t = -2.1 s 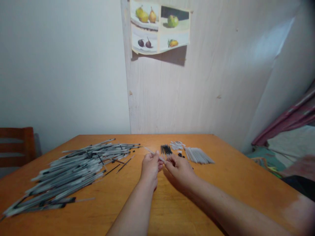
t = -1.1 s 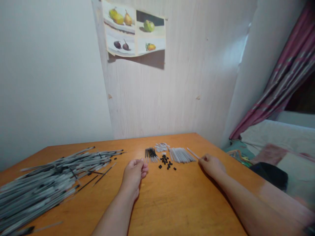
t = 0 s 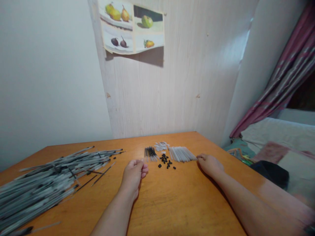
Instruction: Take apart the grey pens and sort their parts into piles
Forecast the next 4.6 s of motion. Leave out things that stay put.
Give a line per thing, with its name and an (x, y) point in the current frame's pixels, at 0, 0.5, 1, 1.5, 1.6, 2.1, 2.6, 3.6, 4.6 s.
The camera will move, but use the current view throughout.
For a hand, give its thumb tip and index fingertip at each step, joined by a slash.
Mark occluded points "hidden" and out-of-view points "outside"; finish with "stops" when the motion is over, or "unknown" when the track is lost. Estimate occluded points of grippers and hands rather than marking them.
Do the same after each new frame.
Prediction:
grey pen (barrel): hidden hidden hidden hidden hidden hidden hidden outside (97, 175)
left hand: (144, 160)/(143, 164) (145, 159)/(143, 164) (143, 158)/(140, 163) (131, 159)/(130, 162) (128, 158)/(127, 161) (86, 176)/(86, 175) (33, 206)/(39, 197) (36, 200)/(45, 194) (97, 153)/(97, 155)
right hand: (200, 159)/(196, 160) (201, 158)/(198, 158) (191, 159)/(189, 156) (183, 166)/(181, 163) (182, 167)/(180, 164) (182, 169)/(181, 165) stops

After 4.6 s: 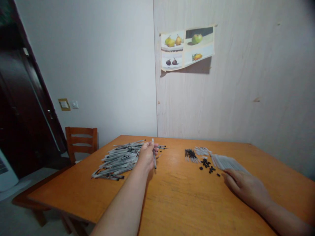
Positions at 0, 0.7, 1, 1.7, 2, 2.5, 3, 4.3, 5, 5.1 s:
grey pen (barrel): (154, 157) (188, 168) (199, 176) (210, 181) (212, 182) (212, 182) (212, 182) (201, 183) stops
clear pen cap: (153, 142) (188, 151) (204, 160) (219, 170) (221, 170) (222, 170) (222, 170) (219, 153) (212, 149) (211, 149)
small black pen end plug: (156, 172) (189, 185) (196, 193) hidden hidden hidden hidden (201, 198) stops
left hand: (154, 142)/(154, 143) (188, 152)/(190, 152) (205, 161)/(205, 162) (221, 173)/(220, 180) (224, 173)/(222, 182) (225, 174)/(223, 183) (225, 173)/(225, 183) (203, 167)/(206, 169) stops
right hand: (226, 177)/(224, 174) (227, 175)/(222, 172) (225, 168)/(220, 169) (220, 170)/(219, 179) (221, 169)/(221, 178) (222, 168)/(221, 179) (222, 168)/(222, 178) (220, 153)/(221, 155) (214, 151)/(214, 150) (214, 151)/(214, 151)

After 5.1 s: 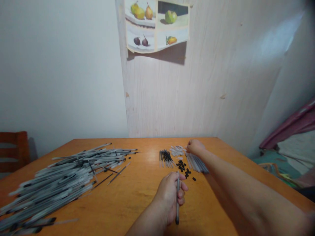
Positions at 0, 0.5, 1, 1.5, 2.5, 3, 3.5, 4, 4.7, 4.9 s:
grey pen (barrel): (178, 198) (178, 198) (170, 186) (166, 183) (173, 172) (171, 171) (169, 170) stops
small black pen end plug: (177, 222) (178, 222) (175, 208) (174, 201) (183, 184) (182, 182) (181, 182) stops
left hand: (179, 177)/(183, 178) (179, 177)/(183, 178) (169, 168)/(172, 168) (161, 163)/(163, 161) (174, 166)/(172, 167) (173, 166)/(171, 168) (172, 166)/(170, 169) (171, 167)/(170, 169) (171, 166)/(169, 171) (171, 166)/(169, 172)
right hand: (189, 150)/(189, 149) (188, 150)/(188, 150) (185, 158)/(188, 165) (171, 194)/(174, 206) (181, 185)/(186, 191) (183, 180)/(182, 192) (180, 185)/(185, 190) (180, 186)/(185, 189) (182, 182)/(184, 192) (180, 185)/(185, 190)

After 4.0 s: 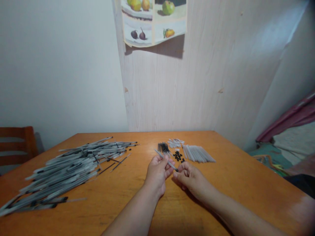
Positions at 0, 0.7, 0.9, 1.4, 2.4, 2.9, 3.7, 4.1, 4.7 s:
grey pen (barrel): (165, 160) (165, 161) (165, 161) (159, 160) (159, 159) (162, 160) (141, 155) stops
thin black ink refill: hidden hidden hidden hidden hidden (166, 163) (169, 166) (167, 154) (161, 151)
left hand: (167, 156)/(166, 159) (167, 156)/(165, 160) (167, 156)/(165, 161) (161, 155)/(160, 159) (162, 154)/(160, 159) (163, 154)/(162, 159) (143, 147)/(143, 154) stops
right hand: (174, 172)/(179, 175) (177, 169)/(179, 178) (175, 172)/(179, 176) (180, 173)/(181, 174) (182, 167)/(183, 170) (176, 171)/(176, 175) (183, 170)/(185, 175) (171, 157)/(173, 160) (164, 155)/(166, 156)

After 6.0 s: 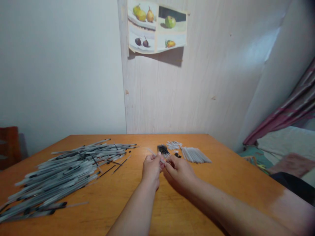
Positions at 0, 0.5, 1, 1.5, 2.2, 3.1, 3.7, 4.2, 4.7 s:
grey pen (barrel): (157, 157) (187, 153) (199, 152) (199, 154) (199, 154) hidden hidden hidden hidden
left hand: (161, 152)/(158, 157) (164, 152)/(162, 158) (160, 155)/(159, 158) (161, 154)/(159, 158) (159, 155)/(159, 158) (158, 156)/(158, 159) (153, 156)/(152, 160) (129, 161)/(129, 164) (87, 175)/(90, 174)
right hand: (166, 164)/(167, 167) (190, 157)/(192, 161) (205, 159)/(206, 163) (204, 160)/(205, 163) (204, 159)/(206, 163) (187, 167)/(189, 172) (182, 174)/(186, 178) (171, 181)/(176, 184) (142, 193)/(145, 197)

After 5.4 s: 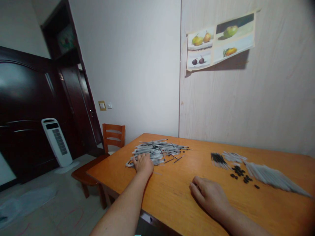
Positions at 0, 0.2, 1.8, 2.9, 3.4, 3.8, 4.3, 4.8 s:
grey pen with black end: (138, 159) (139, 158) hidden (229, 179) (234, 179) (236, 178) (229, 187) (214, 175)
clear pen cap: hidden hidden hidden (235, 167) (241, 165) (242, 166) (256, 161) hidden
right hand: (193, 185)/(196, 191) (193, 185)/(197, 192) (205, 181)/(207, 187) (238, 165)/(235, 176) (243, 164)/(237, 174) (243, 164)/(237, 174) (265, 160)/(254, 164) unknown

